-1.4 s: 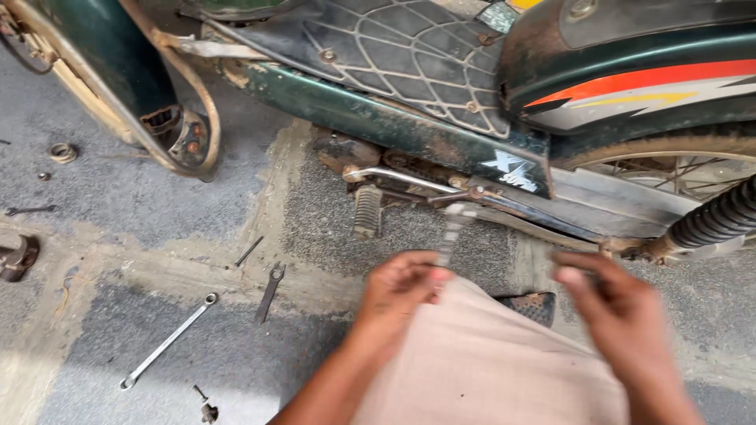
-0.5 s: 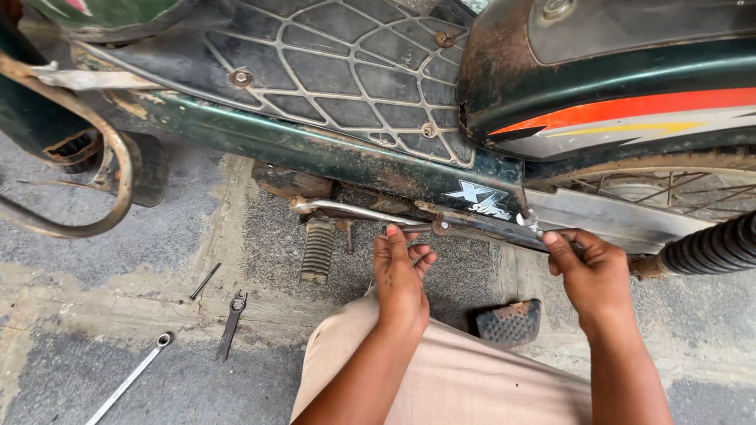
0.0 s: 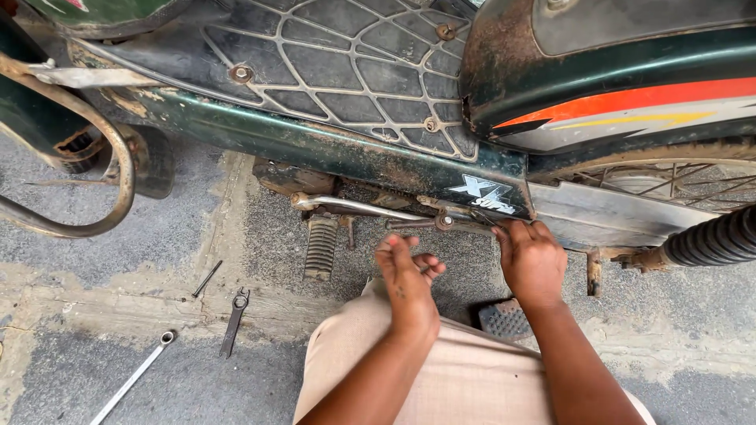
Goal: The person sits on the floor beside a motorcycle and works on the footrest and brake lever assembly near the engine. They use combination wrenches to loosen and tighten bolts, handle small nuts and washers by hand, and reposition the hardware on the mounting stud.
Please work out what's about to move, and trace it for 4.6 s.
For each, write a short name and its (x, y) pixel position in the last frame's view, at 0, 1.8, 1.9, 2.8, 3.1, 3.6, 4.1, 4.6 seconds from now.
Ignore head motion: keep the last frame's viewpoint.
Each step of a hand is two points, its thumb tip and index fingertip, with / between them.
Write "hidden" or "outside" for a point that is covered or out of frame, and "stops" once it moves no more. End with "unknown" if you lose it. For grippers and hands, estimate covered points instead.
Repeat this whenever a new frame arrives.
silver open-ended wrench: (496, 227) hidden (521, 209) (491, 264) (556, 268) (430, 422) stops
dark flat wrench: (234, 323) (234, 323) (234, 323) (248, 337) (521, 357) (519, 317) (502, 221) (510, 204)
left hand: (396, 239)/(403, 239) (517, 311)/(509, 279) (473, 371)/(474, 363) (248, 341)/(247, 337) (397, 340)/(423, 336) (512, 310)/(519, 295) (506, 242)/(509, 229) (493, 229)/(484, 212)

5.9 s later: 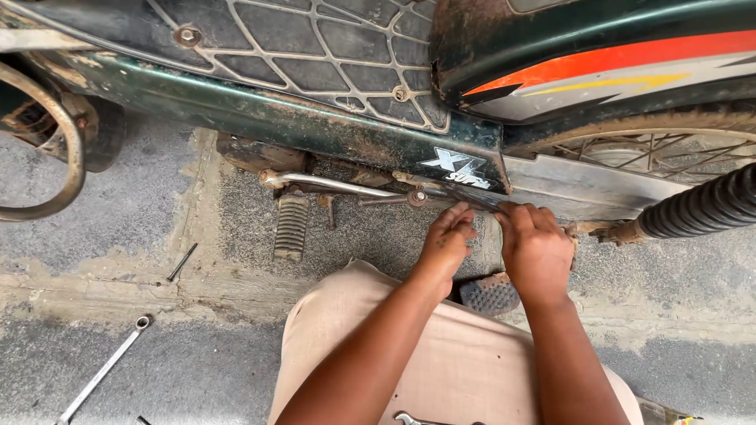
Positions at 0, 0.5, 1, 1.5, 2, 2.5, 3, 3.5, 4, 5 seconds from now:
dark flat wrench: (482, 201) (482, 194) (483, 200) (484, 235) (479, 233) (489, 205) (490, 194) (493, 194) (482, 200) (476, 212)
left hand: (468, 221)/(469, 206) (480, 215)/(478, 200) (471, 217)/(462, 197) (471, 212)/(455, 203) (472, 233)/(481, 231) (484, 222)/(484, 212) (490, 222)/(481, 201) (492, 224)/(471, 201) (492, 228)/(468, 200) (502, 232)/(469, 199)
right hand: (501, 214)/(505, 209) (509, 203)/(521, 204) (503, 206)/(514, 213) (502, 236)/(512, 229) (475, 234)/(480, 222) (500, 218)/(503, 207) (501, 203)/(514, 209) (504, 200)/(518, 198) (493, 204)/(508, 209) (500, 212)/(508, 214)

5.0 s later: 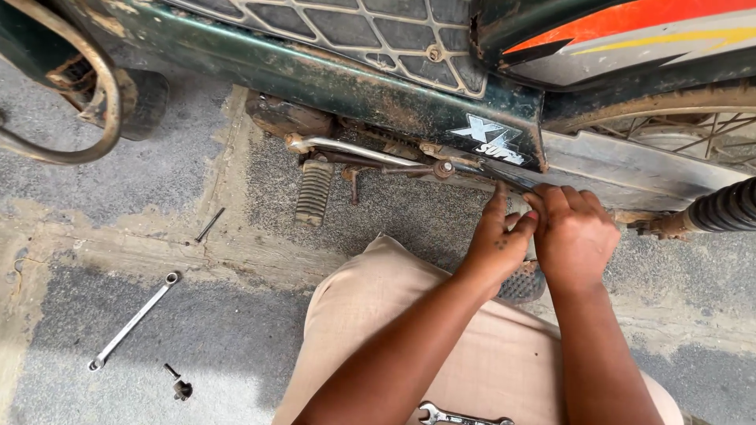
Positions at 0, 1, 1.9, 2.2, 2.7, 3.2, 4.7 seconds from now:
dark flat wrench: (512, 181) (513, 170) (502, 191) (491, 191) (506, 180) (509, 172) (491, 195)
left hand: (533, 215)/(499, 181) (538, 203)/(504, 172) (511, 198)/(492, 175) (476, 201)/(462, 179) (509, 207)/(489, 184) (527, 205)/(503, 174) (484, 206)/(471, 178)
right hand: (532, 193)/(541, 195) (536, 185)/(543, 180) (514, 203)/(517, 204) (503, 204)/(501, 219) (526, 189)/(553, 192) (542, 187)/(553, 190) (502, 209)/(493, 232)

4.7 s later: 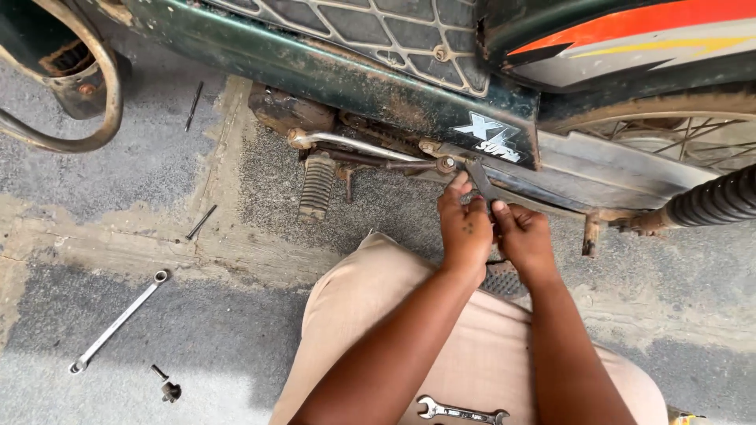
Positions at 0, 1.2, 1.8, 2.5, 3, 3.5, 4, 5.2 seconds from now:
dark flat wrench: (486, 189) (509, 169) (511, 167) (507, 179) (517, 176) (514, 170) (513, 169) (515, 163)
left hand: (480, 198)/(467, 171) (520, 196)/(496, 167) (515, 199)/(492, 165) (504, 206)/(481, 177) (503, 213)/(484, 182) (516, 213)/(504, 174) (519, 210)/(505, 175) (527, 211)/(506, 173)
right hand: (496, 202)/(487, 224) (522, 180)/(549, 185) (524, 182)/(550, 188) (518, 188)/(533, 204) (532, 190)/(551, 203) (531, 179)/(556, 183) (533, 177)/(555, 181) (542, 185)/(551, 179)

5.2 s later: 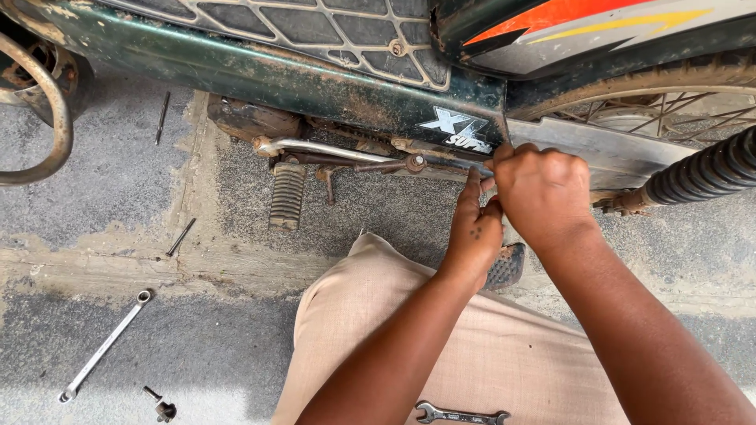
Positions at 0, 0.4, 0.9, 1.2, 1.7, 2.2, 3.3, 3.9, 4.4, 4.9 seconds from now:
dark flat wrench: (478, 158) (483, 165) (481, 171) (483, 168) (476, 163) (479, 166) (486, 171) (483, 173) (480, 172) (481, 183)
left hand: (494, 207)/(473, 168) (491, 203)/(468, 171) (486, 202)/(467, 172) (491, 202)/(473, 173) (490, 201)/(472, 172) (494, 213)/(481, 175) (486, 212)/(464, 181) (484, 213)/(462, 181) (486, 215)/(465, 182) (479, 218)/(463, 185)
right hand: (507, 179)/(516, 173) (495, 175)/(523, 180) (503, 183)/(531, 193) (501, 177)/(530, 184) (521, 177)/(525, 180) (493, 176)/(523, 181) (504, 176)/(529, 187) (505, 177)/(528, 185) (499, 180)/(523, 189) (501, 191)/(518, 200)

